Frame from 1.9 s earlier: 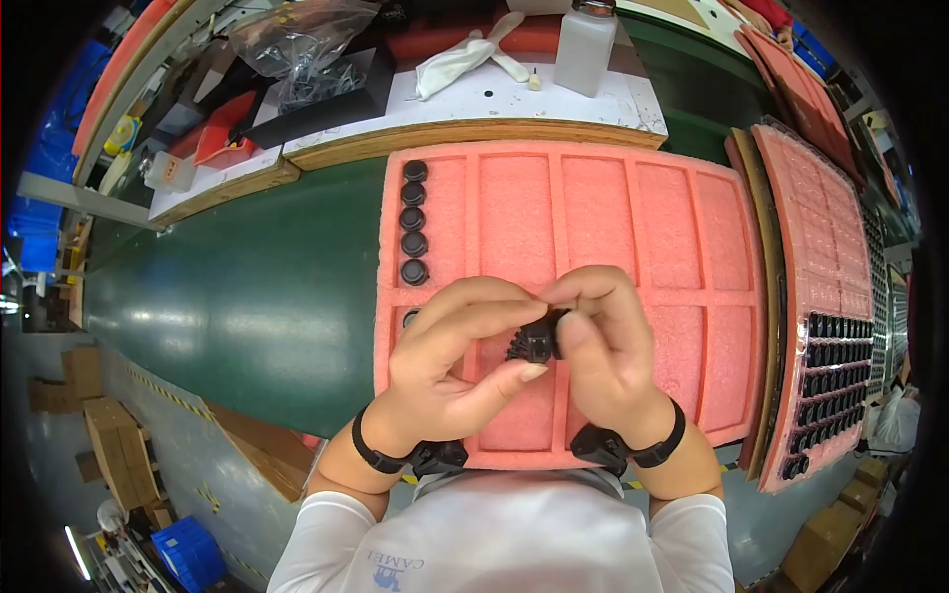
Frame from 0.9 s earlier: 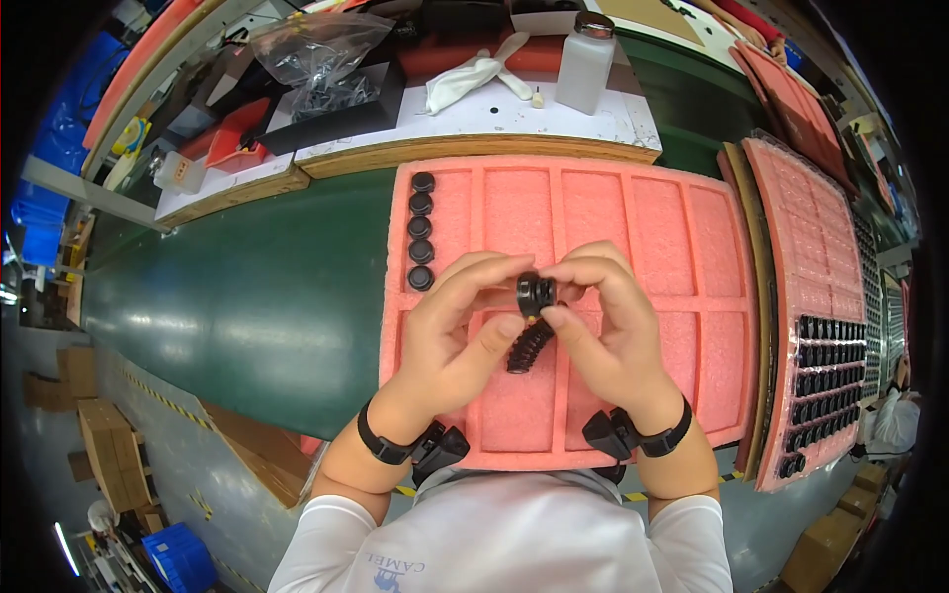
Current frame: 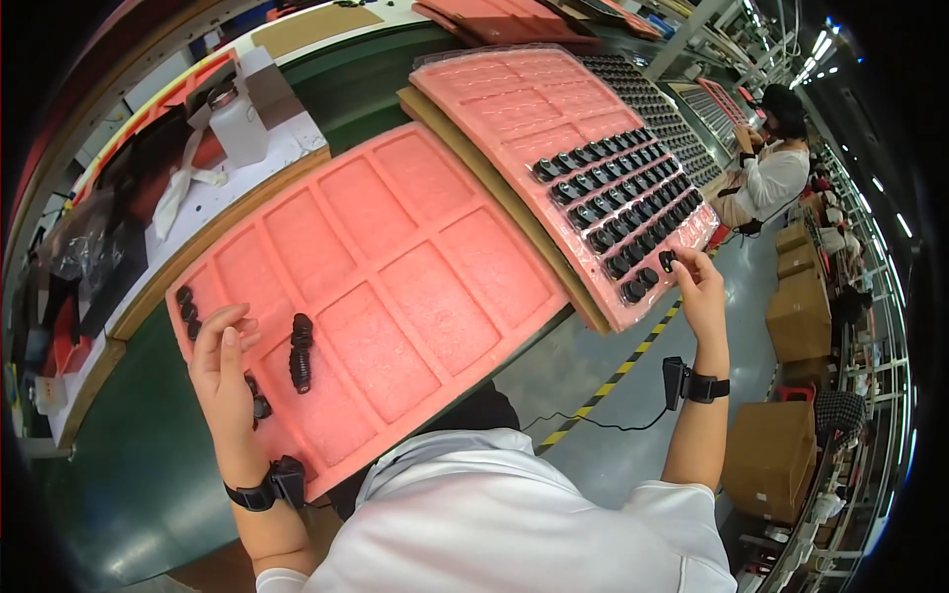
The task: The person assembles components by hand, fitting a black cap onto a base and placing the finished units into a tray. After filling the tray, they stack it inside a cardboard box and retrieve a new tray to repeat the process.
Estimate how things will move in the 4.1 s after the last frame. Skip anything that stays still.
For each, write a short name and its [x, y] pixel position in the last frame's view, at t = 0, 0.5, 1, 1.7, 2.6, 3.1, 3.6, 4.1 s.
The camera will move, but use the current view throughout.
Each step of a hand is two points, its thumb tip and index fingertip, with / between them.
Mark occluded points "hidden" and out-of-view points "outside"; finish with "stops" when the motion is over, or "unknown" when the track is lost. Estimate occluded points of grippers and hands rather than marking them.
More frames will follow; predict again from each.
round black base: hidden [397, 309] hidden hidden [227, 334] [229, 334] [240, 321] [246, 330]
black oval cap: hidden [551, 270] hidden hidden [260, 306] [247, 320] [247, 293] [246, 319]
left hand: [228, 327]/[242, 310] [225, 329]/[234, 314] [208, 341]/[210, 328] [251, 428]/[236, 422] [299, 313]/[278, 283] [294, 331]/[286, 294] [290, 342]/[264, 307] [302, 353]/[272, 317]
right hand: [675, 265]/[674, 251] [658, 260]/[657, 240] [319, 321]/[310, 307] [318, 321]/[301, 309] [320, 293]/[310, 263] [313, 286]/[307, 287] [305, 284]/[295, 283] [300, 307]/[287, 297]

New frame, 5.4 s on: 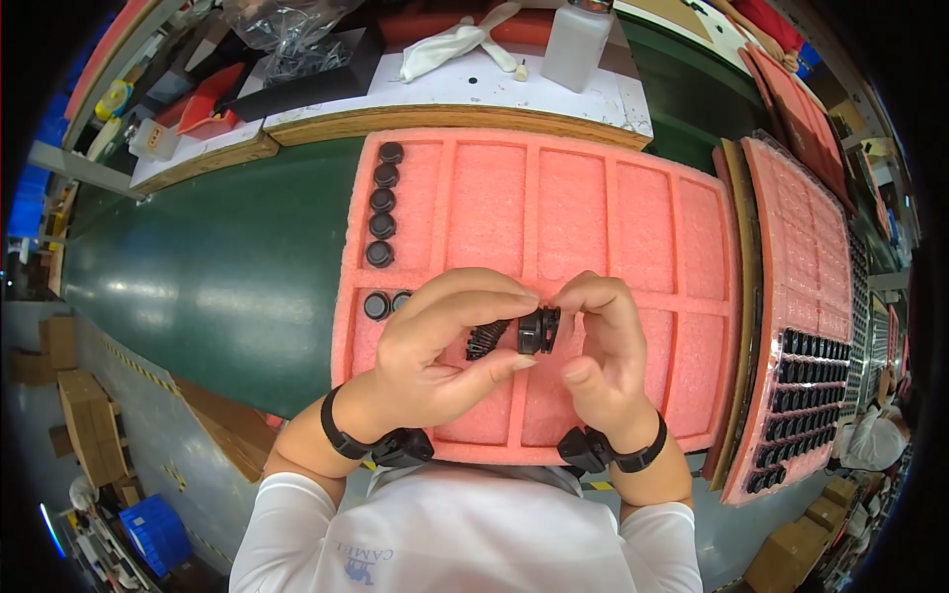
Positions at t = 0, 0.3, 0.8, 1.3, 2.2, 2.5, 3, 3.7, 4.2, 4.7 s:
round black base: [529, 332] [520, 326] [686, 389] [787, 468] stops
black oval cap: [550, 329] [540, 325] [692, 393] [790, 465] stops
round black base: [404, 335] [404, 335] [404, 335] [404, 335] [404, 335] [404, 335] [404, 335] [500, 291] [477, 295] [489, 317]
black oval cap: hidden hidden hidden hidden [520, 299] [516, 296] [430, 325] [497, 295] [573, 279] [546, 314]
left hand: [528, 364]/[526, 302] [517, 363]/[519, 293] [474, 280]/[489, 252] [474, 266]/[494, 254] [481, 308]/[500, 311] [480, 311]/[493, 312] [334, 221]/[344, 200] [457, 291]/[480, 258] [469, 323]/[472, 264] [492, 355]/[479, 291]
right hand: [562, 369]/[563, 295] [531, 353]/[547, 304] [686, 412]/[708, 391] [787, 473]/[796, 463] [542, 307]/[532, 283] [530, 308]/[523, 287] [445, 336]/[433, 309] [499, 311]/[489, 276] [592, 276]/[557, 244] [543, 309]/[522, 277]

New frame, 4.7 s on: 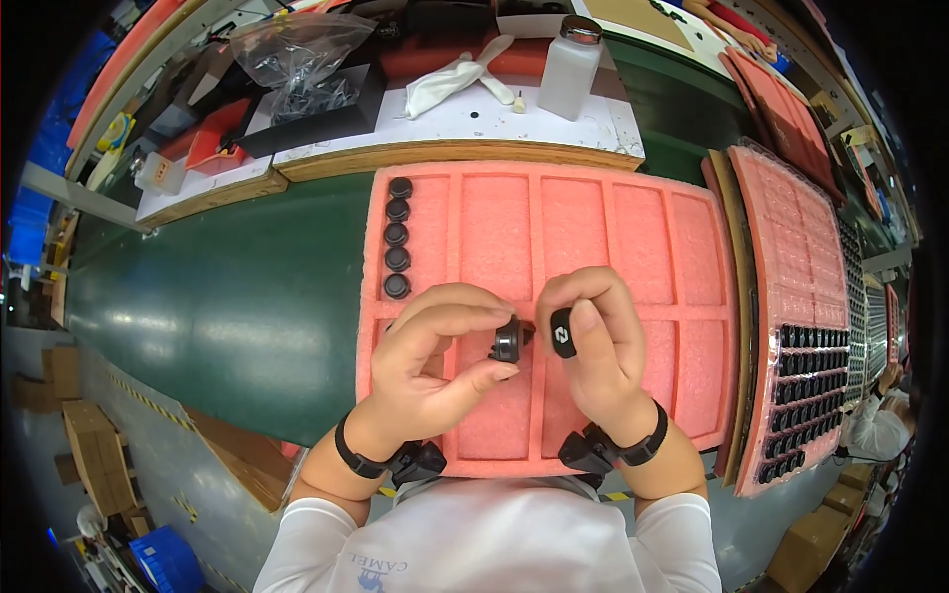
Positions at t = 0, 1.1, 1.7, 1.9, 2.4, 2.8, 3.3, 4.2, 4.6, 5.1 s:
round black base: [507, 339] [510, 351] [494, 330] [522, 313] [780, 416] [802, 449] hidden hidden hidden hidden
black oval cap: [564, 334] [555, 340] [517, 330] [547, 319] [792, 422] [807, 450] hidden hidden hidden hidden
round black base: [428, 329] [428, 329] [428, 329] [428, 329] [428, 329] [428, 329] hidden hidden [430, 333] [471, 313]
black oval cap: hidden hidden hidden hidden hidden hidden hidden [520, 318] [433, 331] [480, 314]
left hand: [516, 374]/[502, 317] [520, 382]/[506, 327] [500, 367]/[480, 295] [494, 323]/[492, 270] [452, 285]/[468, 269] [463, 281]/[477, 272] [498, 313]/[504, 302] [452, 291]/[472, 279] [343, 227]/[349, 209] [451, 291]/[471, 262]
right hand: [562, 329]/[540, 302] [556, 321]/[536, 287] [507, 359]/[515, 306] [543, 343]/[552, 296] [786, 436]/[799, 422] [805, 456]/[813, 448] [748, 388]/[757, 365] [532, 338]/[522, 317] [447, 337]/[432, 322] [494, 330]/[472, 304]

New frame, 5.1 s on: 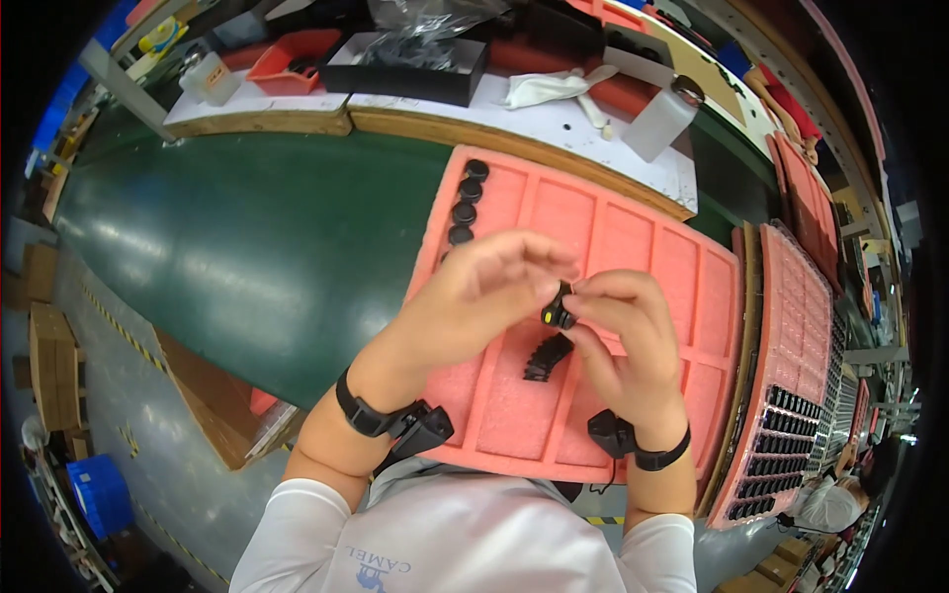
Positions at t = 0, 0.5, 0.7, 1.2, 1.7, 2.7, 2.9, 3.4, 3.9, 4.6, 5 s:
round black base: [556, 308] [594, 324] [588, 330] [593, 342] [595, 346] [596, 345] [587, 336] [621, 333] [774, 471] [772, 495] hidden
black oval cap: [571, 311] [596, 325] [607, 328] [621, 341] [610, 347] [603, 348] [592, 337] [621, 333] [776, 470] [774, 494] hidden
left hand: [555, 283]/[574, 261] [572, 344]/[595, 300] [571, 358]/[586, 310] [575, 364]/[580, 319] [581, 375]/[583, 326] [583, 377]/[582, 324] [574, 369]/[569, 312] [577, 338]/[577, 274] [542, 280]/[554, 260] [548, 284]/[559, 276] [559, 345]/[569, 344]
right hand: [572, 329]/[575, 300] [605, 323]/[599, 300] [616, 323]/[600, 303] [635, 330]/[615, 312] [633, 343]/[619, 325] [621, 367]/[609, 315] [576, 366]/[589, 313] [606, 355]/[620, 315] [768, 479]/[783, 469] [771, 501]/[778, 496] [706, 422]/[712, 399]

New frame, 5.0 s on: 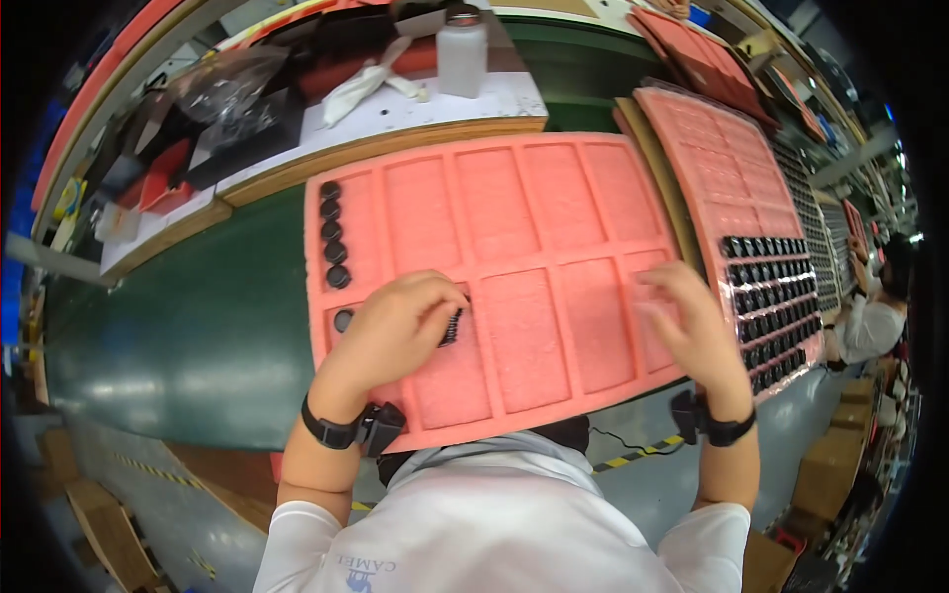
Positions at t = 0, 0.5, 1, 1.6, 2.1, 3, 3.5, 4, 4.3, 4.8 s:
round black base: [344, 320] [344, 320] [344, 320] [342, 325] [351, 306] [443, 247] [420, 271] [416, 274] [425, 276] [434, 288]
black oval cap: hidden [460, 296] hidden hidden [364, 287] [453, 243] [436, 274] [466, 255] [460, 258] [449, 282]
left hand: [444, 302]/[454, 297] [433, 332]/[453, 323] [266, 457]/[256, 448] outside outside [378, 273]/[383, 263] [431, 299]/[421, 247] [418, 302]/[414, 258] [429, 310]/[415, 260] [443, 326]/[426, 273]
right hand: [654, 308]/[647, 282] [477, 298]/[457, 283] [441, 301]/[426, 282] [363, 319]/[345, 310] [375, 297]/[353, 280] [454, 268]/[444, 238] [451, 292]/[433, 254] [479, 242]/[449, 241] [469, 264]/[457, 236] [448, 295]/[442, 263]

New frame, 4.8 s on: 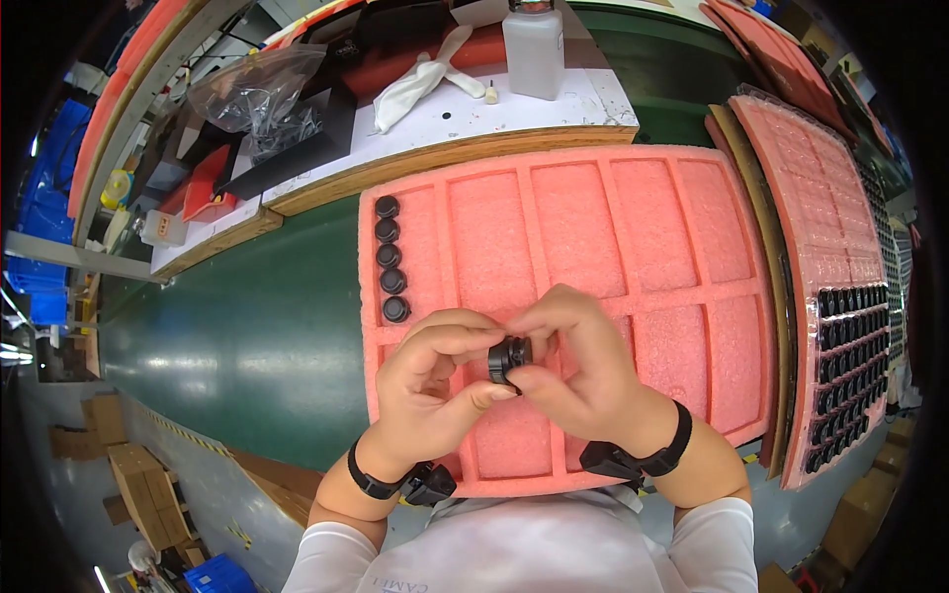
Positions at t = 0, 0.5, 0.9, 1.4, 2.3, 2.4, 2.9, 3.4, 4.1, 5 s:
round black base: [501, 362] [502, 366] [503, 368] [498, 365] [619, 499] [722, 574] [885, 421] [879, 413] hidden hidden
black oval cap: [520, 351] [524, 355] [518, 362] [515, 368] [550, 341] [602, 382] [883, 405] [877, 401] hidden hidden
right hand: [518, 366]/[513, 328] [525, 360]/[516, 328] [527, 353]/[513, 330] [524, 379]/[521, 321] [553, 361]/[548, 325] [606, 390]/[611, 358] [874, 408]/[884, 404] [872, 412]/[878, 400] [574, 355]/[565, 329] [540, 358]/[539, 336]

